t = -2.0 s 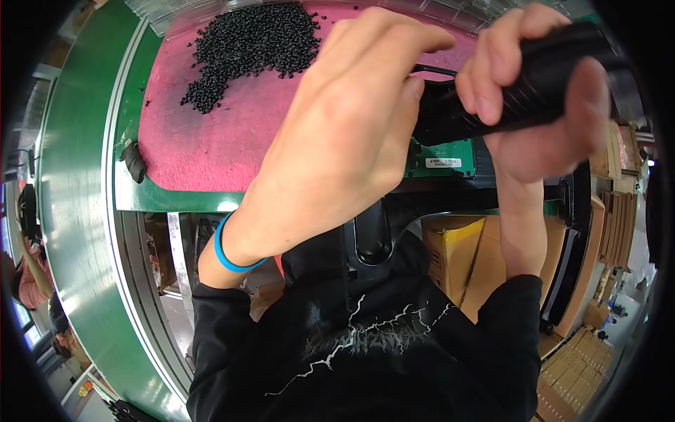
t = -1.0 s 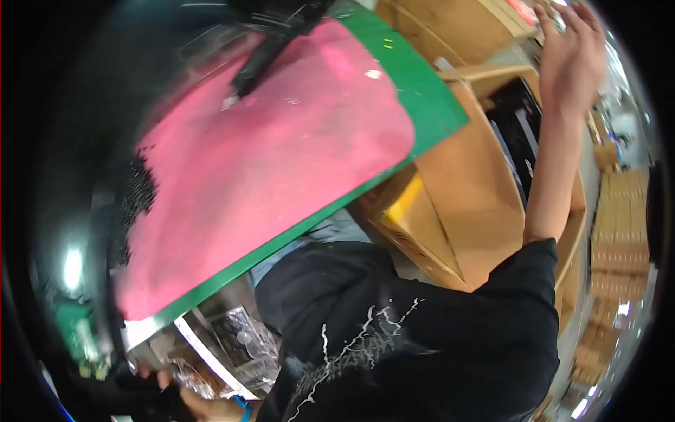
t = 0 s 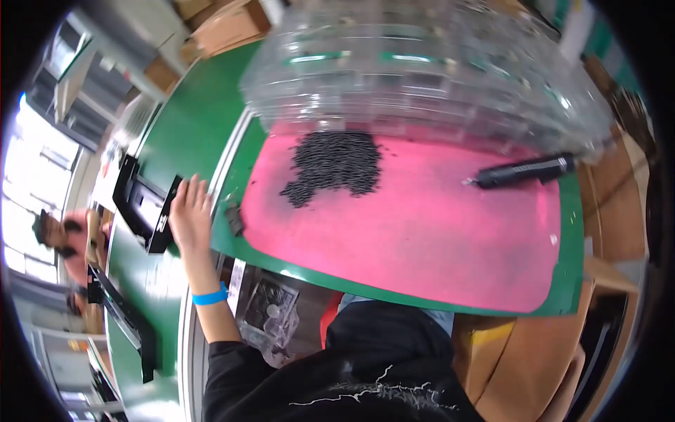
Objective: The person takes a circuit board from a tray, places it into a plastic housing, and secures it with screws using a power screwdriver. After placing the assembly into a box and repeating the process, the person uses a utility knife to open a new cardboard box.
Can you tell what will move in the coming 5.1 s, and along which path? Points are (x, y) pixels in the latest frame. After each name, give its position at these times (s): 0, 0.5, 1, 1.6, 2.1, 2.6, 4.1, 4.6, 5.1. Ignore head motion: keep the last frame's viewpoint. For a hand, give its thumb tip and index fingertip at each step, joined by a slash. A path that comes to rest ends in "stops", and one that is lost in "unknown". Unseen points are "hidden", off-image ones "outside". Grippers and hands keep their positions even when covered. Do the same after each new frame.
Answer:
black power screwdriver: (524, 171) (524, 171) (524, 171) (524, 171) (524, 171) (524, 171) (549, 156) (532, 137) (549, 199)
black plastic housing: (601, 338) (626, 298) (497, 238) (467, 232) (476, 236) (465, 237) stops
green circuit board: hidden hidden hidden outside (382, 8) (489, 195) (448, 236) stops
left hand: (177, 193)/(188, 179) (350, 243)/(363, 230) (397, 279)/(405, 270) (375, 271)/(381, 268) (370, 265)/(371, 251) (437, 205)/(441, 176) (324, 166)/(324, 163) (369, 167)/(369, 165) (433, 224)/(432, 216)
right hand: (561, 344)/(563, 336) (611, 321)/(617, 315) (451, 270)/(454, 270) (348, 4)/outside (428, 25)/outside (516, 207)/(519, 188) (576, 134)/(574, 133) (581, 135)/(518, 98) unknown

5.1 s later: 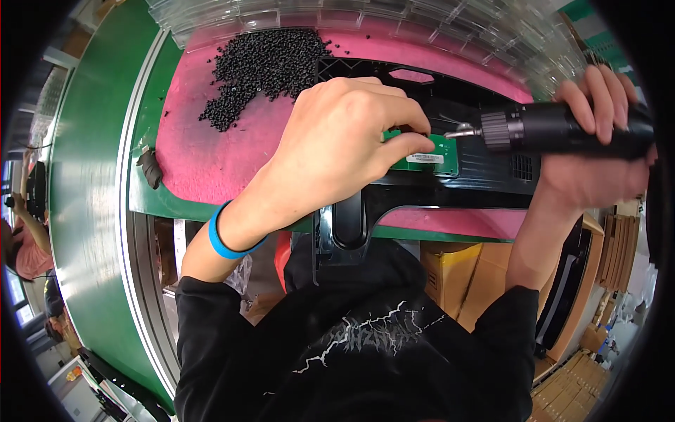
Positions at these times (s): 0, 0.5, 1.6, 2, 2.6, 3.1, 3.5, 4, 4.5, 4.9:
black power screwdriver: (559, 129) (537, 170) (531, 136) (516, 114) (499, 105) (511, 97) (529, 106) (528, 163) (532, 173) (524, 156)
left hand: (414, 138)/(411, 128) (416, 151)/(419, 139) (388, 152)/(385, 143) (386, 146)/(384, 139) (389, 146)/(388, 142) (390, 146)/(385, 141) (392, 148)/(386, 142) (412, 166)/(414, 150) (406, 131)/(410, 125) (409, 125)/(408, 118)

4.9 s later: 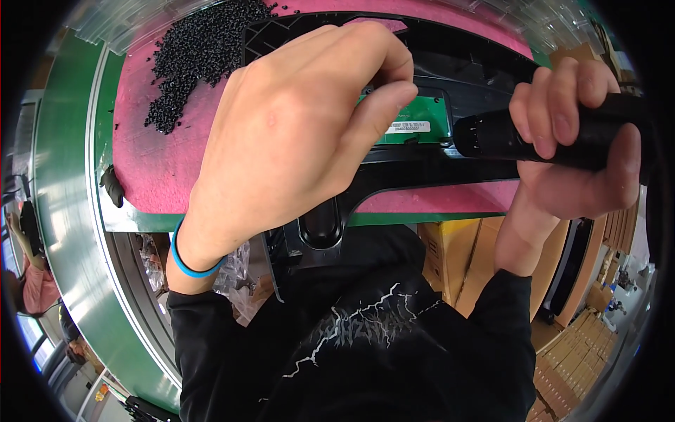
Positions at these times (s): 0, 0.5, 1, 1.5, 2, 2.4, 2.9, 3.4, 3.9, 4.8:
black power screwdriver: (548, 135) (569, 186) (560, 141) (517, 56) (542, 83) (563, 156) (544, 140) (539, 138) (500, 22) (500, 22)
green circuit board: (413, 120) (413, 120) (413, 120) (413, 120) (413, 120) (413, 120) (413, 120) (413, 120) (402, 137) hidden
left hand: (380, 90)/(378, 81) (421, 157)/(412, 145) (385, 89)/(374, 67) (211, 58)/(208, 55) (247, 53)/(237, 39) (367, 152)/(376, 134) (357, 123)/(379, 108) (334, 114)/(358, 62) (328, 285)/(311, 193) (47, 327)/(39, 296)

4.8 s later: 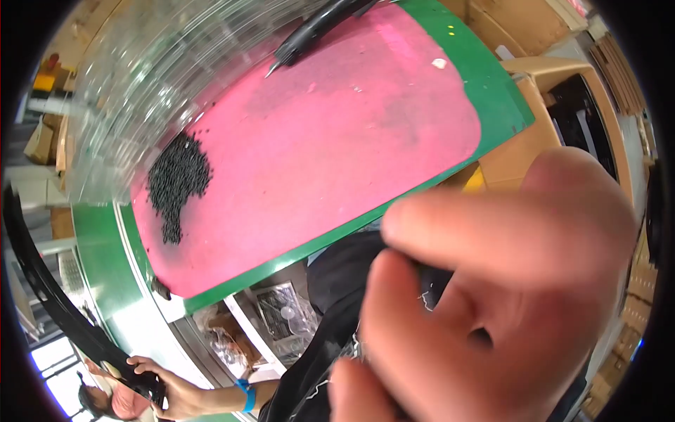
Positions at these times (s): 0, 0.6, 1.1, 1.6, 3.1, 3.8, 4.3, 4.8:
black plastic housing: hidden (557, 152) (565, 173) (580, 151) (329, 160) (339, 153) stops
green circuit board: hidden hidden hidden hidden outside (83, 74) (298, 129) (323, 158)
left hand: (128, 390)/(120, 369) (127, 347)/(122, 338) (144, 281)/(137, 267) (263, 236)/(268, 230) (259, 274)/(263, 258) (221, 256)/(174, 237) (256, 183)/(238, 158) (284, 196)/(265, 185)
right hand: (375, 309)/(380, 327) (542, 154)/(553, 145) (489, 139)/(491, 146) (584, 161)/(577, 181) outside (160, 39)/(87, 59) (333, 80)/(310, 45) (373, 139)/(357, 137)

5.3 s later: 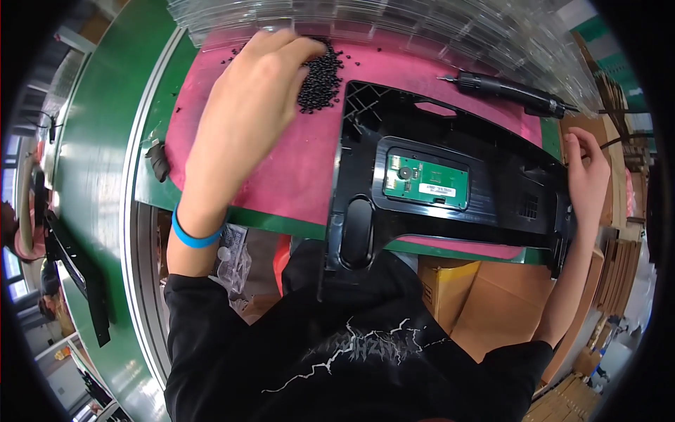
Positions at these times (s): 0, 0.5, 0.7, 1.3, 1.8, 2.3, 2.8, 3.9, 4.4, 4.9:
black power screwdriver: (512, 93) (513, 86) (511, 72) (582, 209) (582, 258) (574, 267) (560, 264) (542, 169) (537, 161) (530, 203)
left hand: (315, 85)/(327, 60) (274, 85)/(278, 78) (277, 74)/(276, 70) (442, 140)/(443, 121) (468, 182)/(456, 169) (450, 191)/(458, 175) (438, 189)/(458, 180) (421, 168)/(413, 165) (396, 181)/(396, 174) (423, 194)/(426, 177)
right hand: (567, 137)/(567, 131) (574, 89)/(564, 77) (539, 55)/(516, 35) unknown

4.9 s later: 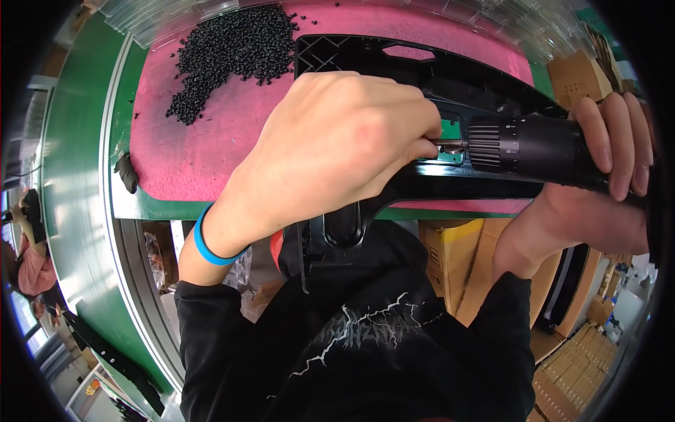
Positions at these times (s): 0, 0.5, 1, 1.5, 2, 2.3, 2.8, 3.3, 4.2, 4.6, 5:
black power screwdriver: (548, 150) (547, 130) (561, 170) (548, 158) (547, 184) (551, 179) (520, 163) (490, 150) (492, 155) (547, 145) (492, 84)
left hand: (413, 152)/(412, 131) (403, 132)/(418, 108) (399, 119)/(409, 111) (398, 123)/(403, 114) (409, 165)/(415, 150) (411, 164)/(419, 147) (385, 111)/(397, 104) (392, 100)/(380, 98) (377, 127)/(375, 127) (397, 134)/(410, 127) (372, 111)/(404, 70)

